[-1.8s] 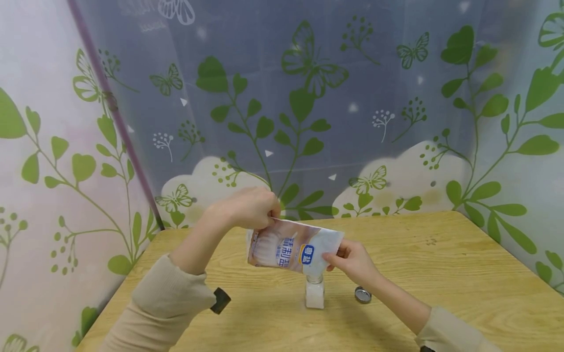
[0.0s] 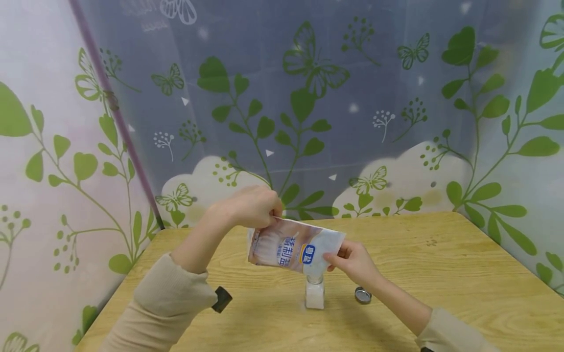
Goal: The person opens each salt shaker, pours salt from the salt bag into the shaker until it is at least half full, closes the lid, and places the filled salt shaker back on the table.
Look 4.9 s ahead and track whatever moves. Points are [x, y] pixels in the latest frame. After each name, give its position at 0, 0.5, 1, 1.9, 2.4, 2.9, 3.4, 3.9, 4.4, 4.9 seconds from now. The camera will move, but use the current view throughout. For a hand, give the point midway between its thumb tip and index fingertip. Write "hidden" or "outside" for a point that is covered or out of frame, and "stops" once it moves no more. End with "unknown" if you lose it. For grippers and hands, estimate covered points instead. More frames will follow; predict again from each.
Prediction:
left hand: [267, 214] [267, 214] [266, 213] [267, 214] [268, 213] [269, 213] [268, 213] [268, 213] [267, 219] [266, 226]

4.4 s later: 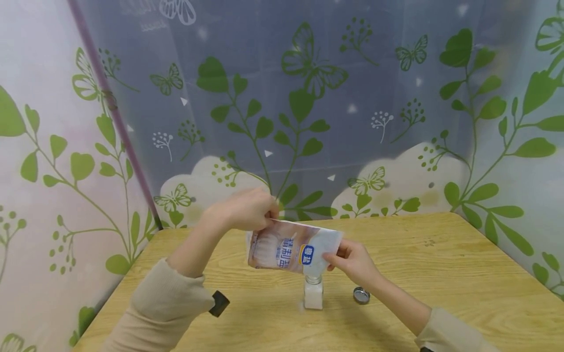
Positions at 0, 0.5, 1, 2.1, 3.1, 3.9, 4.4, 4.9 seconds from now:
plastic salt bag with blue lettering: [293, 246] [290, 249] [286, 249] [284, 248] [276, 255] [276, 258] stops
left hand: [265, 219] [265, 226] [263, 229] [258, 237] [246, 253] [246, 260] [247, 264] [248, 270]
right hand: [321, 249] [318, 247] [316, 246] [315, 240] [300, 241] [296, 239] [291, 237] [282, 235]

